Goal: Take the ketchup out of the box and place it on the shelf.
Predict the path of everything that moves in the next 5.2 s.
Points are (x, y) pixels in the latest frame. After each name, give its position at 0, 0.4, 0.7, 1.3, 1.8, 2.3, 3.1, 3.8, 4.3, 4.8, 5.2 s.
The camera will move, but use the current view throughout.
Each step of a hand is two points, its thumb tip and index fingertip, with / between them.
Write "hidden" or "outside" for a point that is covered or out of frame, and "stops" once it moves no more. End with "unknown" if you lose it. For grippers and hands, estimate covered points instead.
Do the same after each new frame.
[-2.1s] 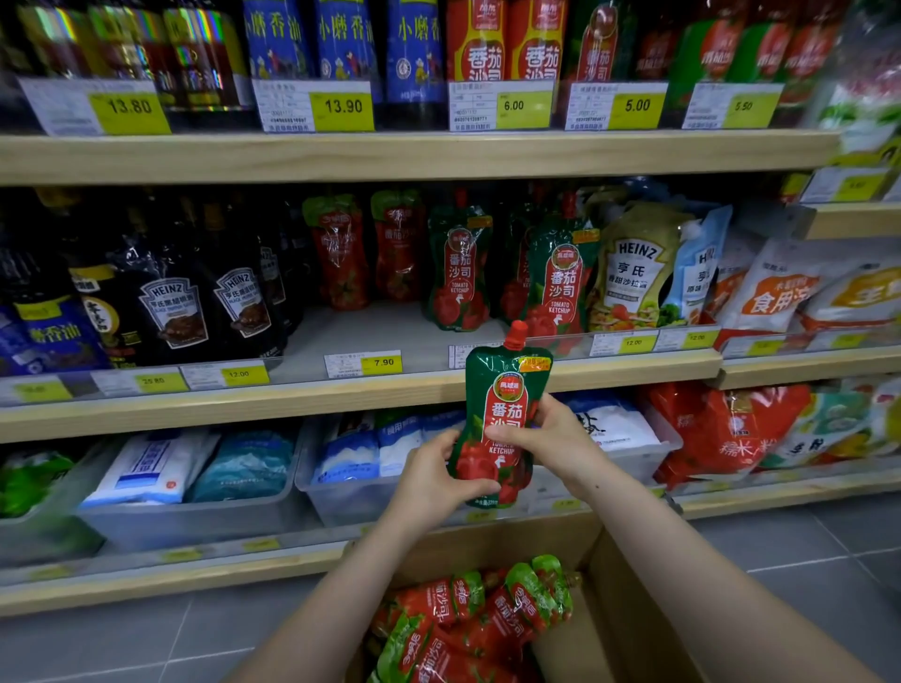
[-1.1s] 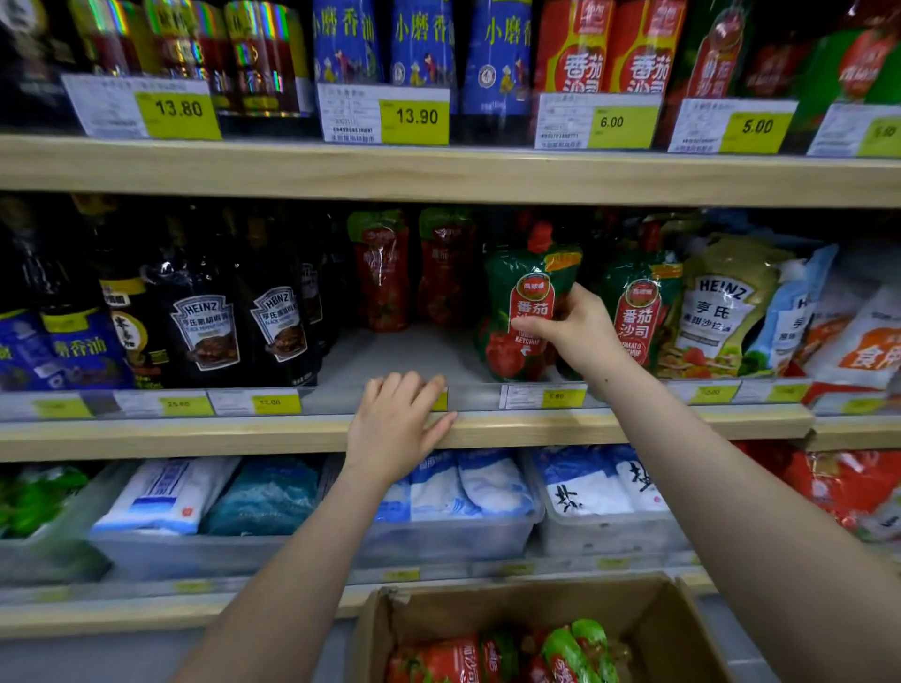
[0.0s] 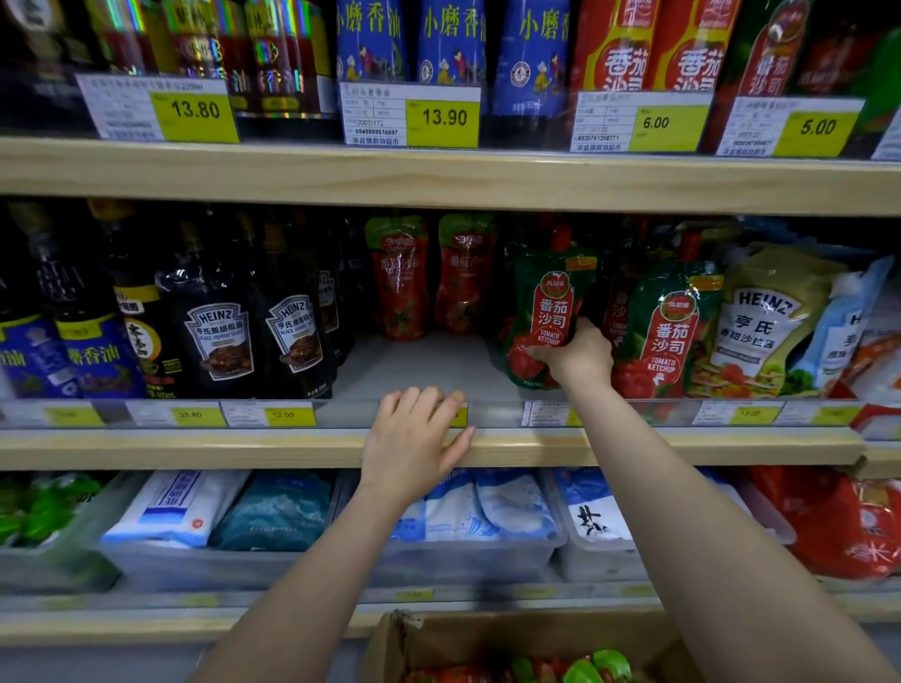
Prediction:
dark green ketchup pouch: hidden hidden hidden hidden outside outside outside outside (544, 622) (547, 595) (550, 579)
left hand: (466, 422)/(450, 397) (468, 425)/(452, 399) (482, 579)/(486, 524) outside/(537, 677) outside outside/(562, 680) outside/(546, 681) outside/(522, 677) (562, 668)/(549, 607) (559, 682)/(537, 592) (576, 674)/(547, 580)
right hand: (525, 347)/(559, 329) (530, 358)/(568, 333) (569, 568)/(580, 506) outside/(557, 651) outside outside outside (619, 660)/(630, 671) (575, 580)/(574, 556) (558, 523)/(567, 537) (555, 541)/(556, 532)

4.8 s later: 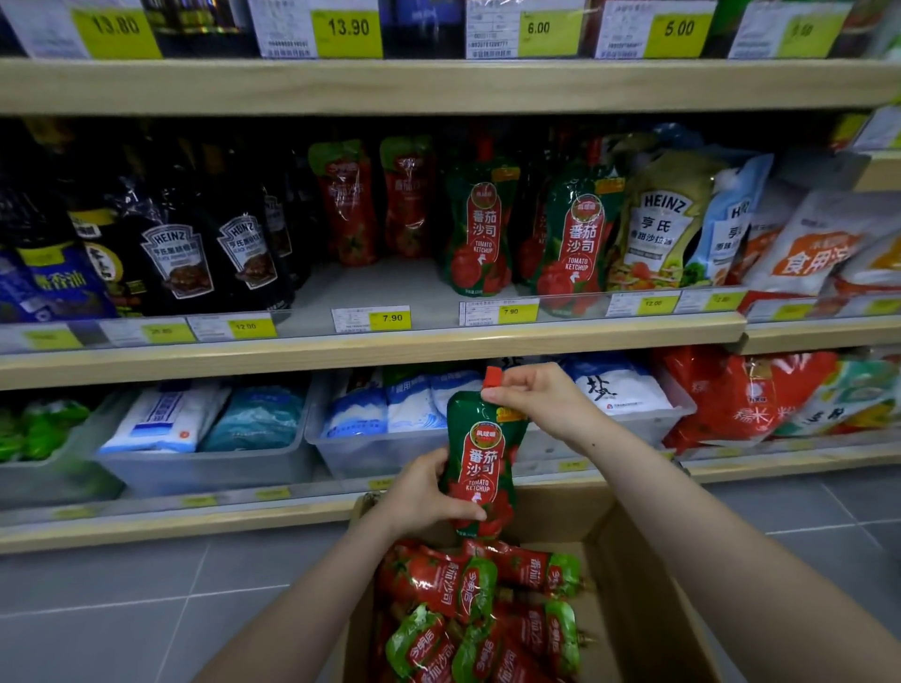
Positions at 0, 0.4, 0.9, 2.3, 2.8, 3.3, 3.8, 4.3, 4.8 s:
dark green ketchup pouch: (483, 458) (488, 449) (499, 428) (495, 236) stops
red ketchup pouch with green top: (436, 580) (436, 580) (436, 580) (436, 580) (436, 580) (436, 580) (443, 573) (439, 562) (473, 524)
left hand: (488, 512)/(475, 456) (500, 504)/(483, 447) (489, 459)/(468, 421) (436, 330)/(424, 303) (436, 327)/(428, 298) (425, 473)/(426, 445) (412, 547)/(405, 507) (410, 548)/(406, 508) (435, 550)/(421, 493)
right hand: (480, 390)/(487, 399) (483, 409)/(487, 406) (482, 427)/(497, 401) (480, 236)/(513, 220) (482, 237)/(514, 220) (519, 448)/(525, 418) (496, 576)/(501, 566) (476, 564)/(479, 569) (478, 484)/(479, 478)

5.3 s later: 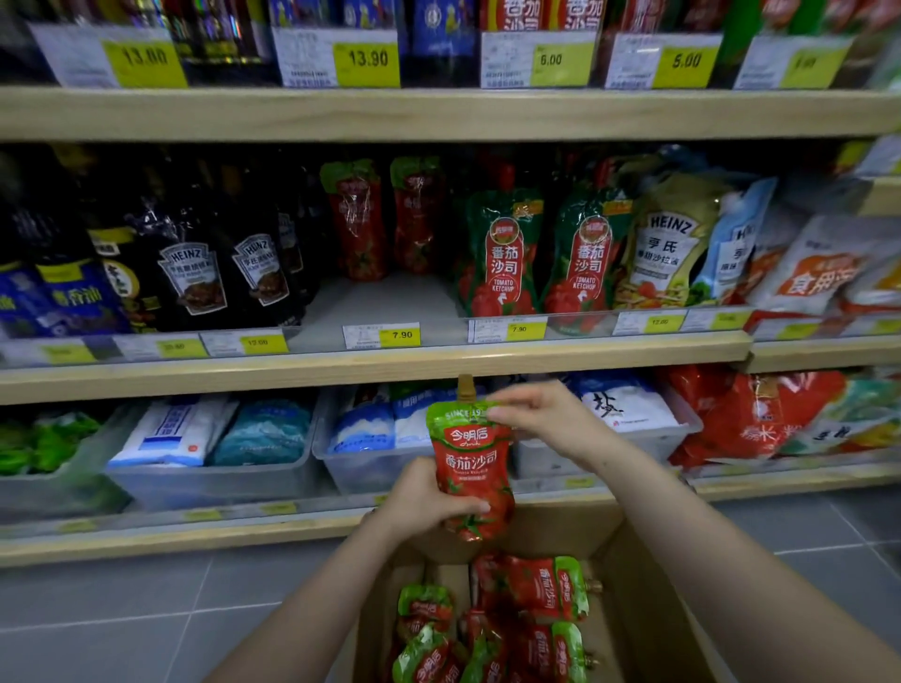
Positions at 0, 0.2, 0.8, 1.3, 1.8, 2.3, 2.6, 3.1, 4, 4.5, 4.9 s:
red ketchup pouch with green top: (472, 468) (486, 455) (491, 414) (420, 395) (426, 359) (423, 253) (431, 263) (435, 265) (430, 244) stops
red ketchup pouch with green top: (428, 662) (428, 662) (428, 662) (428, 662) (428, 662) (428, 662) (428, 662) (428, 662) (428, 662) (428, 662) outside
left hand: (489, 507)/(480, 467) (501, 502)/(490, 460) (504, 476)/(486, 437) (339, 378)/(334, 346) (325, 375)/(335, 320) (318, 369)/(320, 323) (326, 376)/(321, 322) (323, 378)/(319, 323) (321, 378)/(319, 324) (396, 551)/(414, 503) (394, 574)/(411, 549)
right hand: (484, 409)/(475, 401) (507, 395)/(494, 402) (485, 408)/(487, 388) (395, 421)/(410, 387) (387, 384)/(406, 344) (387, 274)/(403, 231) (397, 283)/(419, 246) (391, 289)/(435, 267) (397, 289)/(433, 254) (462, 547)/(469, 512) (430, 643)/(435, 608)

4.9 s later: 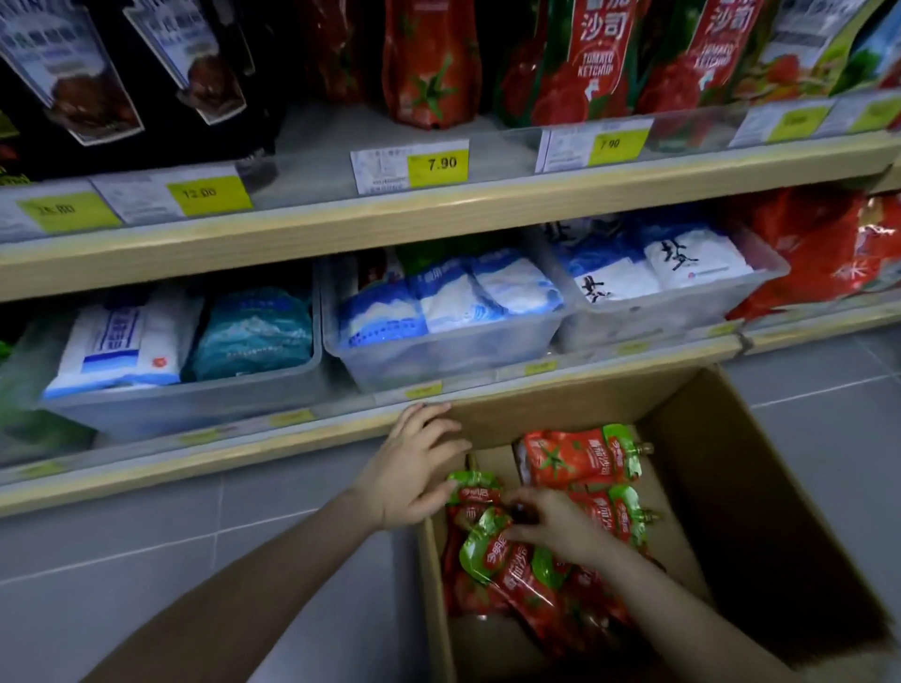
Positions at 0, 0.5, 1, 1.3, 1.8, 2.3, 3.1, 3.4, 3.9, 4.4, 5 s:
red ketchup pouch with green top: (518, 575) (536, 554) (505, 506) (470, 401) (459, 382) (398, 330) (475, 315) (512, 176) (462, 10) (472, 62) (475, 62)
left hand: (458, 474)/(468, 444) (459, 480)/(464, 440) (472, 491)/(463, 414) (480, 471)/(468, 394) (472, 456)/(458, 390) (416, 399)/(406, 354) (401, 338)/(382, 299) (305, 196)/(278, 136) (324, 219)/(296, 153) (332, 222)/(299, 155) (330, 223)/(300, 160)
right hand: (501, 532)/(496, 496) (515, 497)/(528, 503) (512, 447)/(521, 450) (487, 338)/(498, 345) (429, 293)/(447, 293) (464, 371)/(442, 366) (450, 321)/(470, 280) (485, 163)/(505, 104) outside (422, 53)/(478, 17) (422, 71)/(483, 32)

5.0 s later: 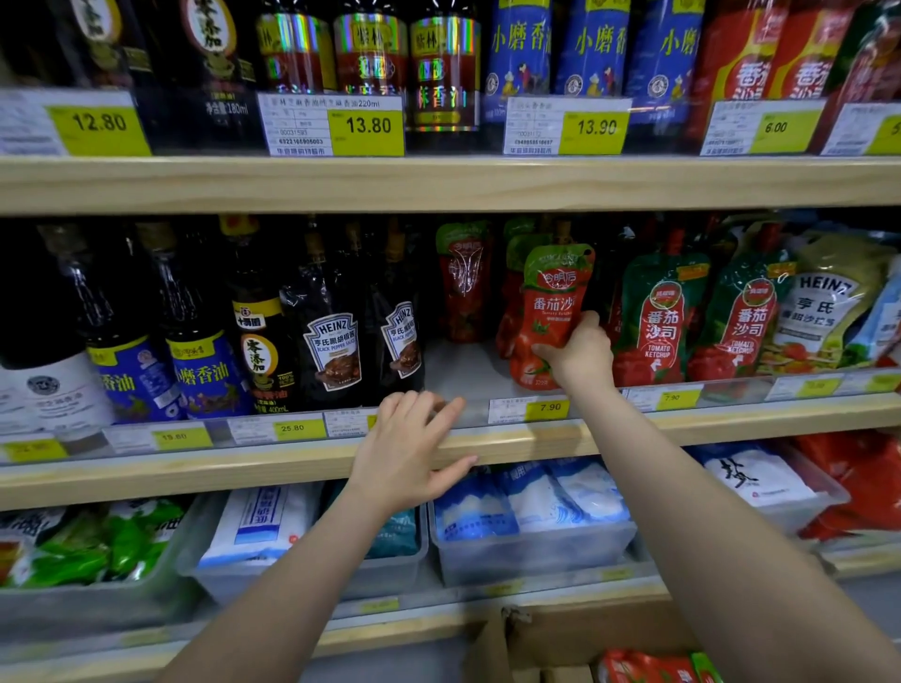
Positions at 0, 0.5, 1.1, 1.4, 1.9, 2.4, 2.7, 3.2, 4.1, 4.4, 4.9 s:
red ketchup pouch with green top: (550, 315) (532, 307) stops
red ketchup pouch with green top: outside outside outside outside outside outside outside outside (612, 615) (621, 489) (579, 315)
left hand: (473, 449)/(453, 401) (467, 445)/(451, 401) outside/(536, 610) (533, 680)/(537, 608) (536, 675)/(537, 606) (530, 682)/(536, 606) outside/(535, 606) outside/(542, 589) (548, 592)/(522, 532) (465, 451)/(463, 403) (479, 466)/(471, 397)
right hand: (533, 344)/(573, 323) (572, 420)/(597, 367) outside/(568, 670) outside outside outside outside (606, 581)/(616, 596) (570, 569)/(584, 532) (587, 467)/(594, 429) (563, 319)/(579, 270)

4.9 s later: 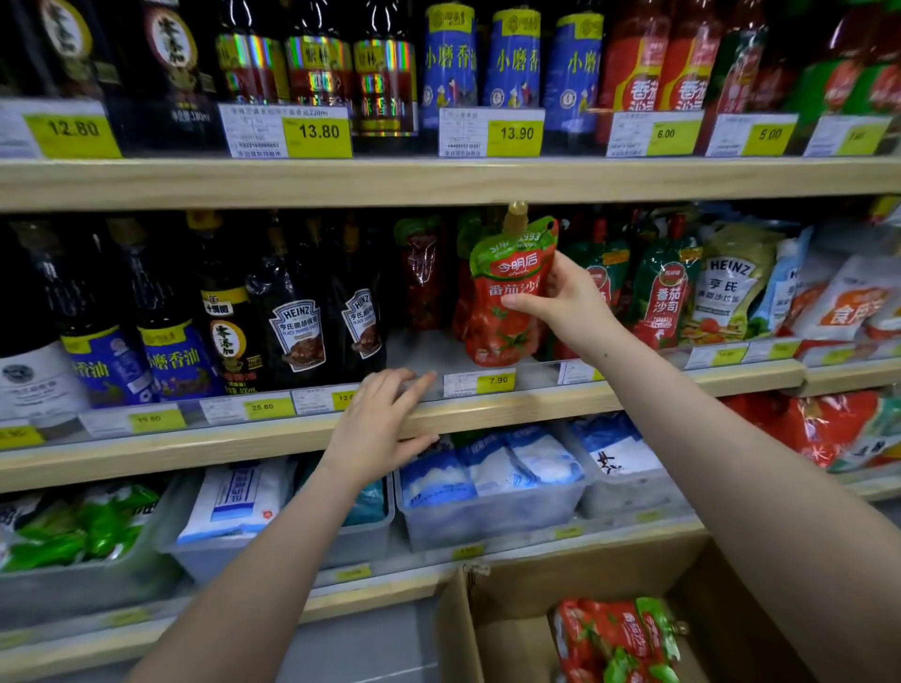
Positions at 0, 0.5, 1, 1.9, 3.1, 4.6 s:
red ketchup pouch with green top: (508, 293) (515, 307) stops
red ketchup pouch with green top: (626, 670) (626, 670) (626, 670) outside (578, 499) (448, 300)
left hand: (435, 434)/(427, 373) (443, 437)/(428, 372) (449, 433)/(430, 374) (620, 662)/(610, 633) (558, 541)/(556, 503) (460, 348)/(403, 289)
right hand: (499, 299)/(510, 256) (507, 310)/(515, 292) (512, 318)/(533, 293) (676, 658)/(674, 630) (619, 452)/(605, 445) (548, 375)/(537, 359)

